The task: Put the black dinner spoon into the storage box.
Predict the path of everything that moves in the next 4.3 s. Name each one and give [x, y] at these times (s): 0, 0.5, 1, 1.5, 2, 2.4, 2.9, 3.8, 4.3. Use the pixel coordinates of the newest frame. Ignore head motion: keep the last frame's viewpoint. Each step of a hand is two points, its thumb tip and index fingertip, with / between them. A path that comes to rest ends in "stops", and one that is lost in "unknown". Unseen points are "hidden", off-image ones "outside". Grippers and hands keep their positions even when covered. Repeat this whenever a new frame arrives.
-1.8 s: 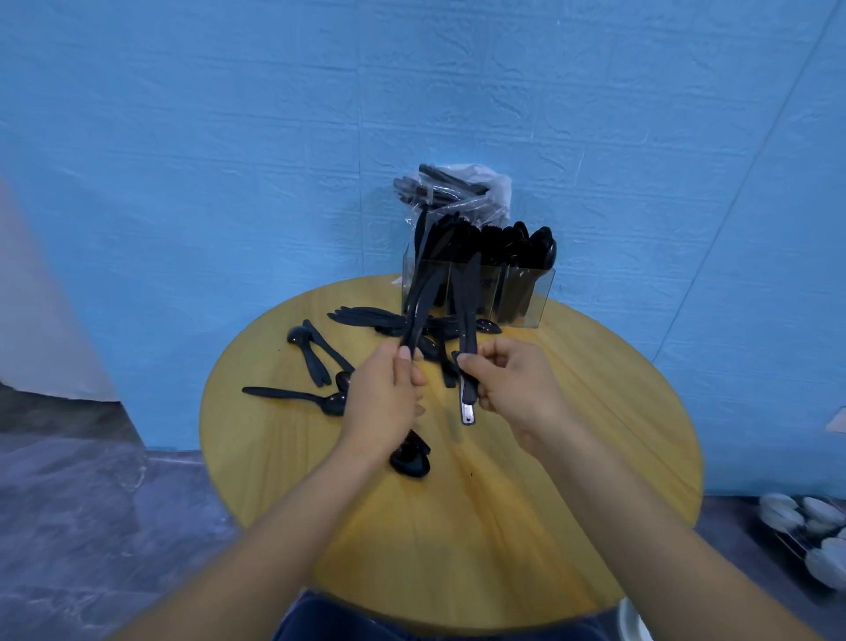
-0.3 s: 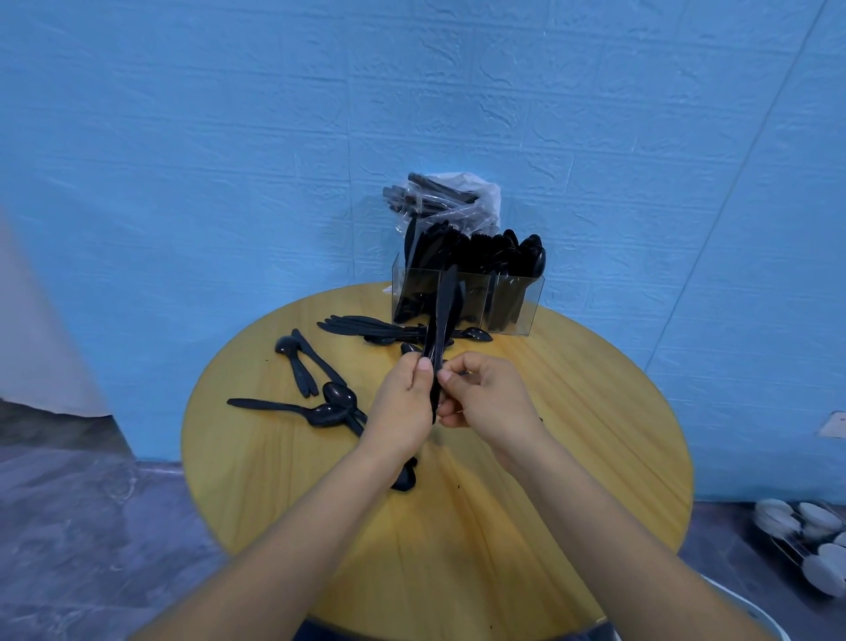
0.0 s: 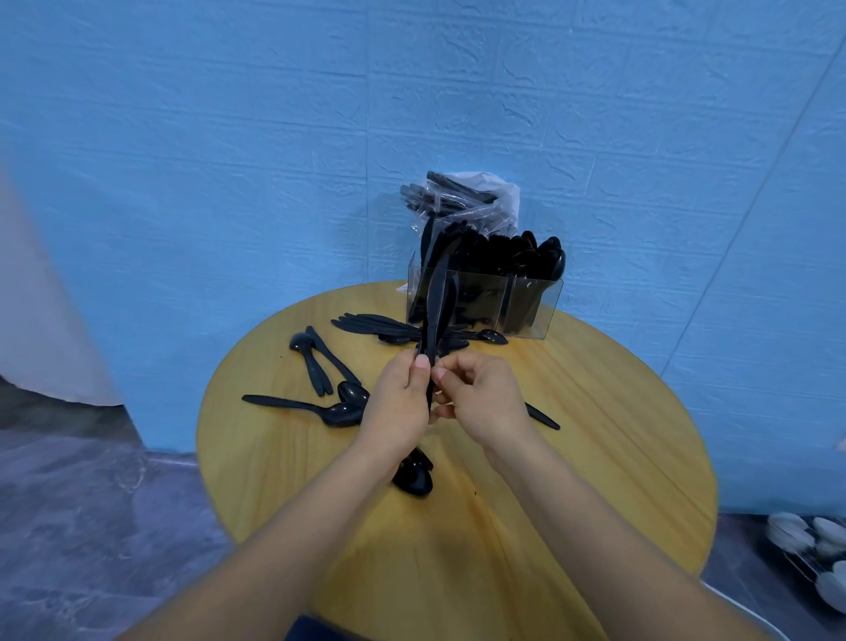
bunch of black plastic knives: [427, 346] [393, 333] [368, 320] [365, 310] [357, 324] [287, 330] [313, 325] [334, 319] [336, 321]
black plastic knife: [436, 324] [412, 303] hidden hidden hidden hidden hidden hidden hidden
black plastic knife: [333, 357] [333, 357] [333, 357] [333, 357] [333, 357] [333, 357] [389, 330] hidden hidden
left hand: [422, 348]/[440, 368] [386, 338]/[411, 349] [366, 319]/[382, 342] [362, 317]/[364, 341] [352, 315]/[372, 336] [287, 325]/[309, 327] [311, 319]/[331, 315] [330, 313]/[349, 318] [333, 316]/[352, 312]
right hand: [435, 366]/[423, 376] [406, 351]/[395, 360] [379, 328]/[375, 351] [388, 290]/[381, 293] [353, 278]/[365, 274] [336, 326]/[339, 330] [387, 328]/[386, 330] [414, 337]/[418, 322] [391, 351]/[390, 358]

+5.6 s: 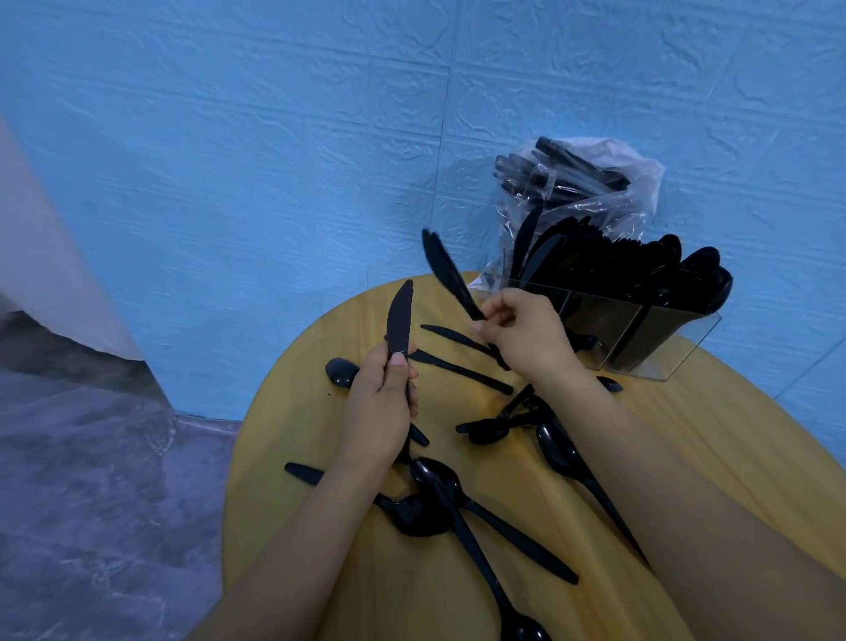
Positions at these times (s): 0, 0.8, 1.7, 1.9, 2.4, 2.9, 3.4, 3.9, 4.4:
bunch of black plastic knives: [398, 357] [393, 352] [388, 359] [388, 360] [389, 361] [387, 361] [395, 346] [499, 359] [599, 412]
pair of black plastic knives: [469, 304] [405, 357] hidden hidden hidden hidden hidden hidden hidden
black plastic knife: [460, 370] hidden [450, 366] [451, 368] [480, 354] [458, 330] [476, 316] [552, 357] [611, 410]
black plastic knife: [469, 342] [469, 342] [469, 342] [469, 342] [473, 354] [457, 329] [517, 328] hidden hidden
left hand: [394, 349]/[421, 344] [386, 340]/[413, 338] [383, 340]/[405, 358] [382, 342]/[404, 357] [382, 341]/[404, 356] [382, 340]/[404, 354] [387, 330]/[407, 341] [505, 339]/[525, 343] [596, 392]/[619, 374]
right hand: [470, 322]/[476, 316] [409, 358]/[404, 369] [457, 370]/[463, 352] [460, 365]/[464, 364] [498, 351]/[491, 350] [459, 330]/[464, 339] [478, 323]/[465, 348] [554, 362]/[542, 353] [617, 424]/[610, 412]

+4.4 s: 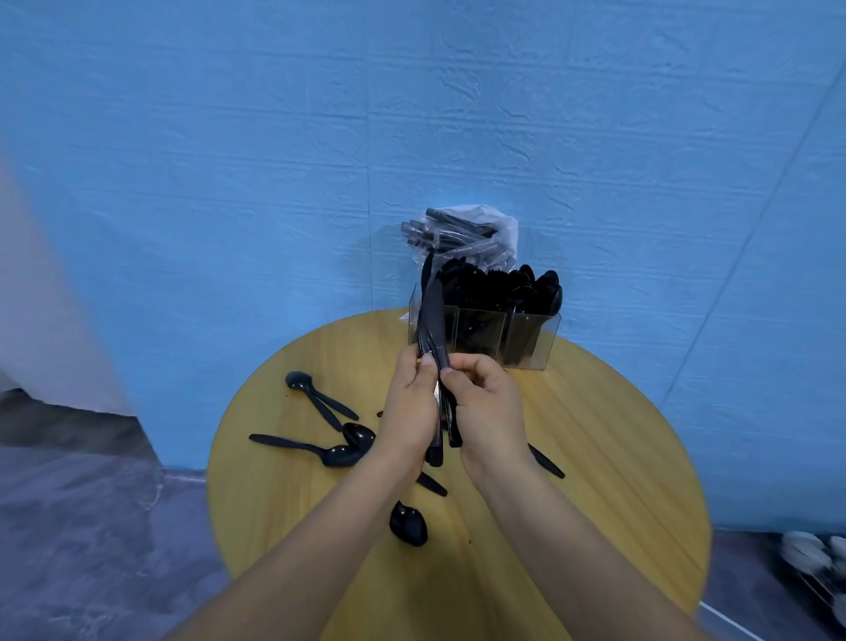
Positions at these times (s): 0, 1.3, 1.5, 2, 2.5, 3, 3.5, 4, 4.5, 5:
bunch of black plastic knives: [432, 363] [428, 322] [431, 309] [446, 308] [418, 346] [415, 353] [422, 349] [435, 351] [422, 350] [425, 337]
black plastic knife: hidden [485, 448] [485, 448] [485, 448] [485, 448] [484, 422] [454, 353] [437, 351] hidden hidden
left hand: [430, 352]/[447, 343] [438, 298]/[457, 320] [440, 290]/[451, 313] [450, 303]/[456, 321] [424, 336]/[438, 349] [420, 344]/[434, 356] [430, 339]/[432, 357] [437, 335]/[447, 348] [429, 334]/[440, 343] [435, 326]/[453, 328]
right hand: [441, 368]/[433, 360] [434, 282]/[446, 289] [439, 277]/[448, 279] [451, 280]/[459, 284] [471, 411]/[474, 414] [480, 419]/[485, 423] [454, 353]/[455, 352] [448, 346]/[438, 355] [432, 332]/[429, 346] [434, 300]/[435, 298]

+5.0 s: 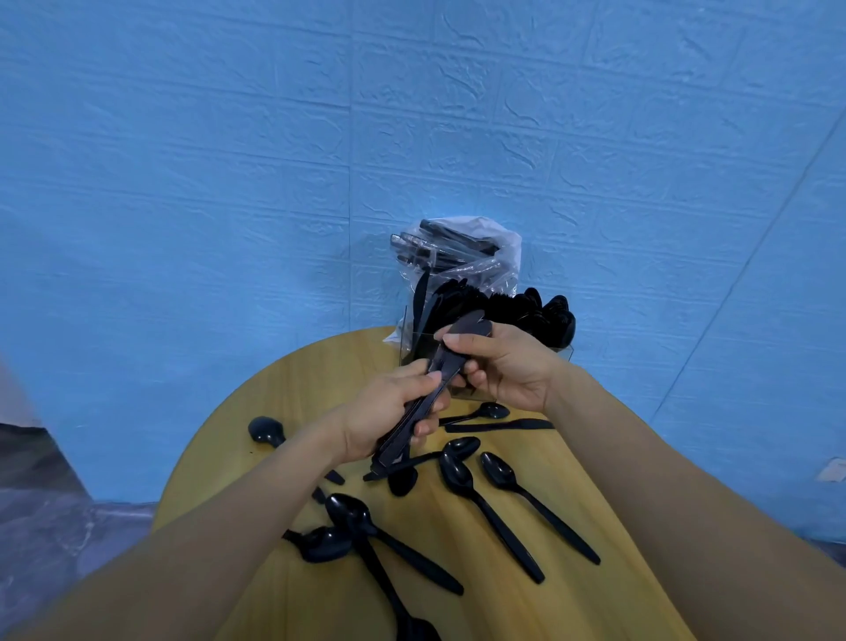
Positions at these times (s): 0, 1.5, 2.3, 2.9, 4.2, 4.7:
bunch of black plastic knives: [431, 386] [429, 299] hidden hidden hidden hidden
stack of black dinner spoons: [489, 514] [489, 514] [489, 514] [516, 511] [427, 521] [377, 536]
black dinner spoon: [537, 505] [537, 505] [537, 505] [522, 513] [431, 523] hidden
black plastic spoon: [423, 459] [423, 459] [423, 459] [431, 464] [411, 537] hidden
left hand: [443, 372]/[463, 373] [403, 332]/[407, 331] [417, 404]/[419, 385] [439, 460]/[434, 452] [412, 526]/[448, 549] [369, 545]/[398, 546]
right hand: [442, 339]/[442, 338] [425, 273]/[436, 274] [472, 376]/[478, 354] [503, 502]/[515, 504] [429, 534]/[426, 517] [385, 538]/[375, 543]

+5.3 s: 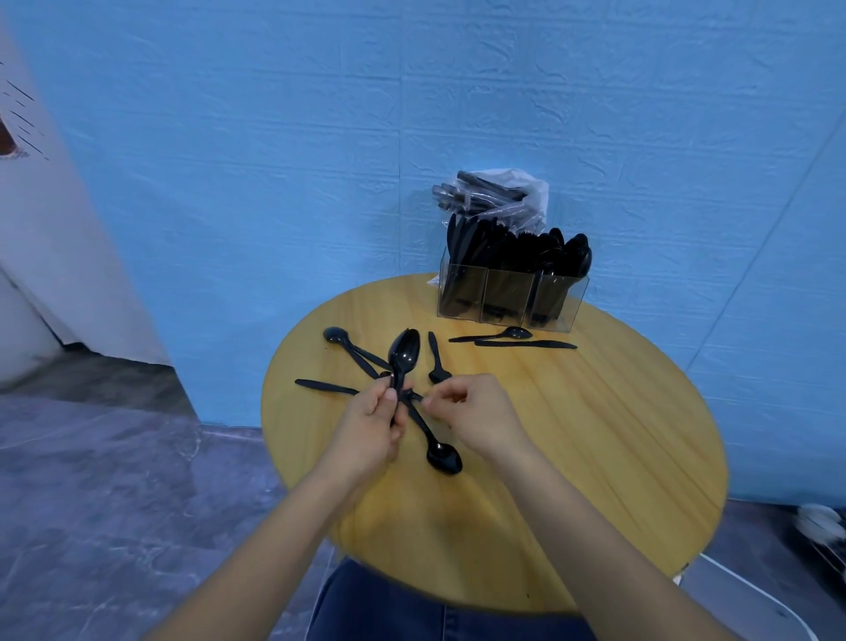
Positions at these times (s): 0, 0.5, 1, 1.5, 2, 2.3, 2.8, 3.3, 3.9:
black dinner spoon: [426, 430] [456, 421] [412, 401] hidden hidden hidden hidden hidden hidden
black dinner spoon: [344, 390] [344, 390] [344, 390] [354, 403] [453, 358] hidden hidden hidden hidden
stack of black dinner spoons: [398, 387] [359, 371] [407, 406] [333, 387] [443, 363] [488, 353] [581, 268] [591, 248] [563, 262]
left hand: [392, 387]/[418, 385] [355, 375]/[381, 372] [399, 391]/[428, 403] [319, 376]/[346, 383] [440, 347]/[456, 365] [493, 335]/[520, 356] [525, 271]/[535, 265] [519, 307]/[535, 274] [522, 298]/[539, 268]
right hand: [423, 397]/[422, 408] [497, 396]/[475, 389] [426, 359]/[440, 342] [387, 392]/[391, 387] [478, 321]/[480, 321] [518, 308]/[523, 288] [618, 241]/[612, 236] [632, 215]/[625, 208] [566, 254]/[567, 235]

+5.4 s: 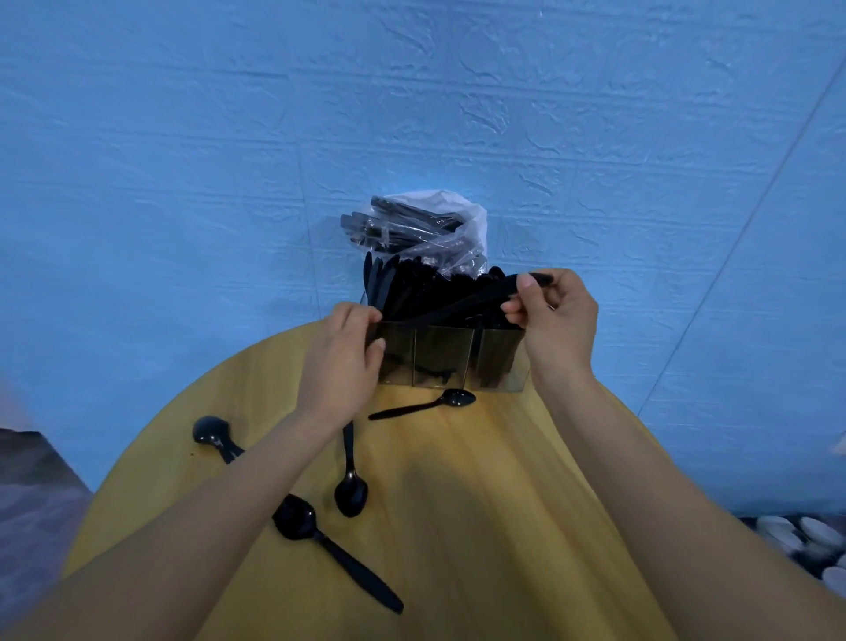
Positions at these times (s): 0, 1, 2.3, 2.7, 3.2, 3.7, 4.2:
black dinner spoon: [336, 551] [336, 551] [336, 551] [336, 551] [336, 551] [341, 528] [263, 502]
small black spoon: [349, 465] [349, 465] [359, 445] [355, 464] [290, 497] [214, 500] [235, 499]
small black spoon: [423, 406] [423, 406] [391, 448] [361, 460] [294, 493] [219, 495] [240, 495]
left hand: [379, 335]/[378, 315] [334, 399]/[365, 374] [367, 458]/[371, 453] [344, 479]/[348, 464] [289, 490]/[294, 530] [217, 490]/[231, 524] [230, 495]/[259, 505]
right hand: [526, 274]/[526, 279] [438, 377]/[428, 370] [426, 417]/[422, 423] [407, 419]/[382, 437] [346, 441]/[336, 472] [334, 522]/[339, 522] [270, 504]/[256, 527]

